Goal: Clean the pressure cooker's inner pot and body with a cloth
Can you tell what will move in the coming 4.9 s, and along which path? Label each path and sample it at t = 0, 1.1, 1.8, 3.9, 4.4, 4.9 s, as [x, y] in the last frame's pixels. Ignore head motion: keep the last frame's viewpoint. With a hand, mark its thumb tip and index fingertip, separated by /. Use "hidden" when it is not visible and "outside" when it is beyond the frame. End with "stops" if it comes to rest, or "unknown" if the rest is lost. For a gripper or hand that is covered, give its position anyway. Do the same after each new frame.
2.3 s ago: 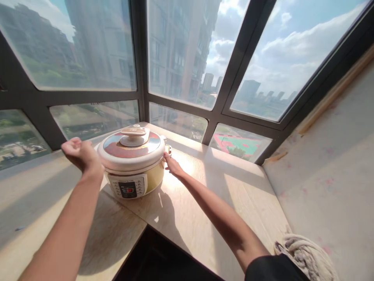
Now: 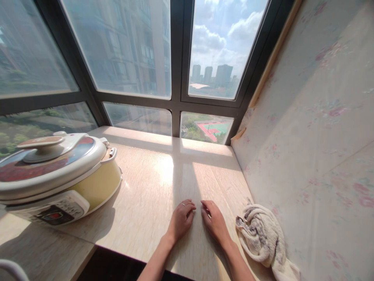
yellow and white pressure cooker body: [67, 195] [67, 195] [67, 195] [97, 207] [143, 210] [177, 216]
round cooker lid with handle: [50, 158] [50, 158] [50, 158] [88, 168] [143, 169] [181, 173]
left hand: [191, 211]/[198, 210] [191, 212]/[198, 211] [174, 248]/[184, 244] [23, 179]/[28, 191] [103, 167]/[105, 178] [142, 161]/[141, 173]

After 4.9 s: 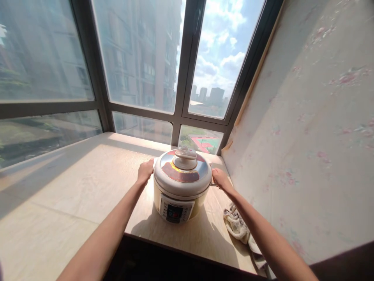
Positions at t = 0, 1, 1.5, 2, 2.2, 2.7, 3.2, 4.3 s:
left hand: [153, 160]/[152, 169] [151, 163]/[152, 169] [152, 164]/[151, 169] [161, 157]/[160, 162] [159, 158]/[158, 166] stops
right hand: [212, 169]/[211, 176] [211, 171]/[207, 173] [220, 165]/[218, 170] [192, 146]/[191, 145] [174, 151]/[179, 147] [169, 158]/[178, 156] [172, 162]/[178, 158] [173, 155]/[180, 153]

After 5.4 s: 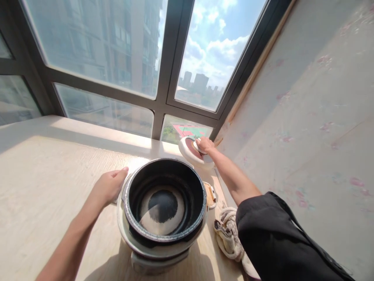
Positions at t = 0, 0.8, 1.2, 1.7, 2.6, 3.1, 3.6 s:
yellow and white pressure cooker body: [162, 238] [162, 238] [162, 238] [162, 238] [165, 235] [141, 240] [101, 223]
round cooker lid with handle: [196, 152] [195, 163] [196, 165] [198, 167] [201, 184] stops
black inner pot: [165, 201] [165, 201] [165, 201] [165, 201] [169, 199] [144, 207] [98, 189]
left hand: [131, 169]/[124, 181] [131, 170]/[126, 182] [130, 170]/[126, 182] [130, 171]/[127, 175] [134, 170]/[127, 184] [106, 171]/[96, 189] [68, 156]/[48, 171]
right hand: [197, 139]/[199, 141] [192, 158]/[196, 157] [191, 160]/[195, 158] [193, 161]/[196, 160] [206, 165]/[198, 165] [199, 167]/[191, 169] [161, 162]/[153, 165]

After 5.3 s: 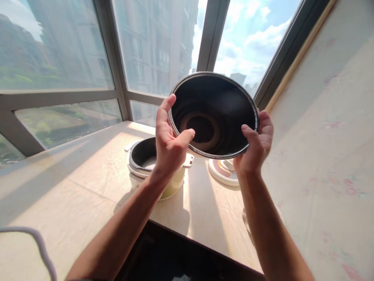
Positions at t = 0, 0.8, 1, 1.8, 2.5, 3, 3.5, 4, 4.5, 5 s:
black inner pot: [213, 116] [225, 194] [220, 196] [216, 196] [217, 195] [218, 200] [218, 200] [219, 202] [219, 198] [218, 201]
beige patterned cloth: [260, 205] [260, 205] [260, 205] [260, 205] [259, 224] [270, 218] [253, 178] [216, 197] [204, 207] [216, 188]
left hand: [192, 125]/[176, 96] [211, 204]/[204, 182] [209, 204]/[200, 184] [199, 203]/[204, 192] [200, 202]/[193, 182] [197, 201]/[194, 180] [197, 201]/[193, 180] [188, 188]/[192, 181] [184, 188]/[197, 185] [198, 196]/[196, 183]
right hand: [244, 128]/[260, 110] [249, 200]/[257, 191] [242, 201]/[250, 192] [250, 202]/[250, 195] [244, 214]/[251, 205] [267, 211]/[269, 206] [257, 167]/[257, 166] [208, 190]/[208, 171] [201, 206]/[191, 195] [217, 177]/[211, 171]

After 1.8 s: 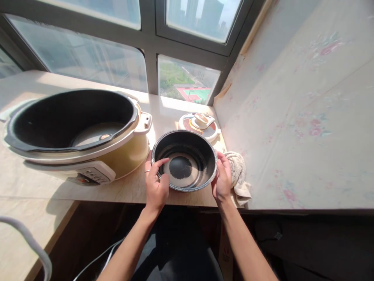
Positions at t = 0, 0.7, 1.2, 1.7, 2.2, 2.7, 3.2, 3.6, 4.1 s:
black inner pot: [184, 161] [184, 160] [185, 165] [185, 165] [185, 169] [187, 164] [185, 167] [186, 166] [189, 164]
beige patterned cloth: [237, 176] [223, 176] [234, 171] [224, 137] [182, 170] [172, 183] [185, 154] [209, 175] [184, 186]
left hand: [164, 174]/[169, 161] [165, 172]/[154, 152] [162, 171]/[155, 149] [162, 171]/[155, 149] [146, 162]/[154, 150] [141, 162]/[161, 154] [161, 167]/[159, 151] [163, 164]/[158, 151] [164, 165]/[157, 154]
right hand: [219, 159]/[218, 152] [212, 168]/[219, 158] [232, 164]/[235, 158] [230, 120]/[229, 119] [171, 158]/[172, 134] [165, 177]/[152, 168] [184, 140]/[178, 134] [206, 163]/[201, 155] [168, 177]/[160, 169]

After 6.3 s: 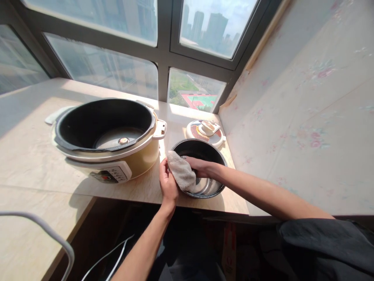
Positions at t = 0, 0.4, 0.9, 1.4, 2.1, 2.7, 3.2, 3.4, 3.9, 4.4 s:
beige patterned cloth: [182, 171] [203, 186] [210, 161] [180, 166] [192, 174] [208, 184] [208, 181] [204, 182] [196, 183] [199, 168]
left hand: [173, 166]/[171, 159] [173, 165]/[170, 158] [176, 170]/[171, 154] [172, 167]/[172, 156] [177, 166]/[173, 153] [176, 165]/[173, 152] [177, 164]/[175, 152] [177, 164]/[175, 152] [176, 163]/[177, 153] [162, 163]/[174, 159]
right hand: [169, 163]/[171, 170] [196, 190]/[182, 174] [207, 154]/[191, 150] [179, 172]/[169, 165] [188, 164]/[186, 157] [196, 179]/[192, 177] [199, 172]/[196, 168] [196, 173]/[194, 168] [192, 179]/[186, 174] [199, 156]/[197, 144]

